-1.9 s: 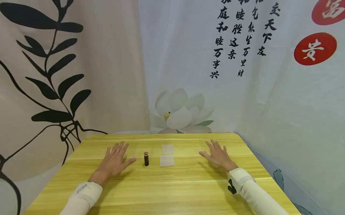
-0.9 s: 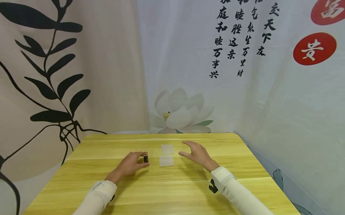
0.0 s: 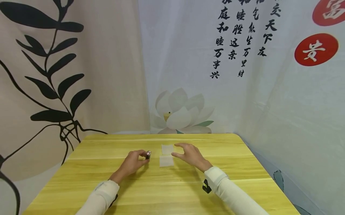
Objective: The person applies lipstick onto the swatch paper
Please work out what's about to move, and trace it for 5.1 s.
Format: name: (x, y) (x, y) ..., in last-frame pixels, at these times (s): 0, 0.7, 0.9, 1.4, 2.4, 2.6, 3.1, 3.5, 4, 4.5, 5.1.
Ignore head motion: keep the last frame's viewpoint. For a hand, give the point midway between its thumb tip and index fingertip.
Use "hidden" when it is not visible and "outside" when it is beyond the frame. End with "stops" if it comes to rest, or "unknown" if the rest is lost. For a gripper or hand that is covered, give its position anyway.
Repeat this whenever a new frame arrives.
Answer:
black lipstick tube: (147, 157) (157, 154) (158, 153) (159, 155) (160, 157) (159, 156) (155, 155) (155, 155) (153, 155) (164, 146) (167, 147)
lipstick cap: (149, 153) (164, 151) (164, 151) (165, 152) (166, 155) (167, 154) (188, 147) (203, 155) stops
left hand: (147, 159) (158, 155) (158, 155) (159, 157) (160, 158) (158, 159) (154, 158) (153, 158) (151, 158) (161, 149) (165, 148)
right hand: (170, 149) (162, 150) (162, 152) (162, 152) (163, 154) (165, 152) (185, 146) (198, 152) (199, 154) (171, 142) (164, 144)

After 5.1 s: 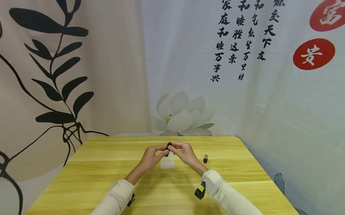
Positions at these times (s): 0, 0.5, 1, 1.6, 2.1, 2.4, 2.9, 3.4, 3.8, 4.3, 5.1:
black lipstick tube: (168, 148) (169, 147) (170, 146) (166, 147) (160, 147) (164, 147) (164, 148) (165, 148) (165, 150) (164, 153) (164, 147)
left hand: (166, 150) (167, 149) (167, 149) (162, 149) (158, 147) (161, 148) (161, 148) (161, 149) (161, 151) (161, 154) (160, 147)
right hand: (166, 146) (165, 146) (165, 146) (166, 144) (172, 148) (170, 150) (169, 153) (169, 153) (169, 153) (169, 153) (170, 149)

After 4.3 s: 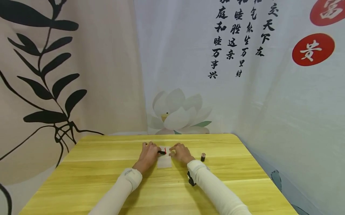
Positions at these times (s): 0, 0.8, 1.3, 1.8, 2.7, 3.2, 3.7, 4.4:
black lipstick tube: (161, 152) (160, 146) (158, 151) (159, 154) (161, 158) (161, 160) (160, 163) (161, 165)
left hand: (157, 153) (156, 146) (154, 151) (155, 154) (157, 158) (156, 161) (156, 164) (156, 165)
right hand: (166, 152) (167, 148) (168, 156) (167, 162) stops

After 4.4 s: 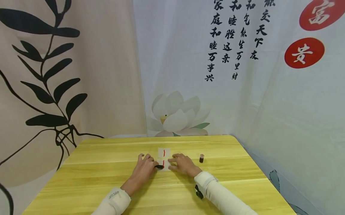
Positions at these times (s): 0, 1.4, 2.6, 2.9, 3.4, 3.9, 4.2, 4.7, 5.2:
black lipstick tube: (160, 167) (163, 146) (163, 149) (163, 149) (164, 150) (164, 149) (163, 149) (163, 150) (160, 151)
left hand: (154, 167) (159, 149) (162, 152) (162, 153) (163, 153) (163, 153) (162, 152) (162, 154) (159, 154)
right hand: (166, 164) (157, 147) (160, 147) (160, 148) (161, 147) (161, 147) (161, 147) (160, 148) (174, 147)

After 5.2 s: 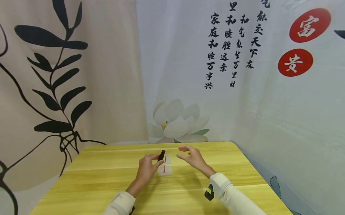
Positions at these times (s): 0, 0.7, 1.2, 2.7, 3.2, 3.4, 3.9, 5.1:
black lipstick tube: (161, 156) (160, 158) (161, 158) (165, 162) (165, 164) (164, 164) (164, 163) (131, 168)
lipstick cap: (202, 164) (202, 164) (192, 156) (169, 157) (169, 159) (168, 159) (167, 159) (130, 163)
left hand: (160, 158) (158, 161) (160, 161) (164, 162) (164, 166) (163, 165) (163, 163) (129, 168)
right hand: (175, 152) (197, 165) (190, 155) (167, 157) (166, 160) (165, 160) (164, 162) (174, 172)

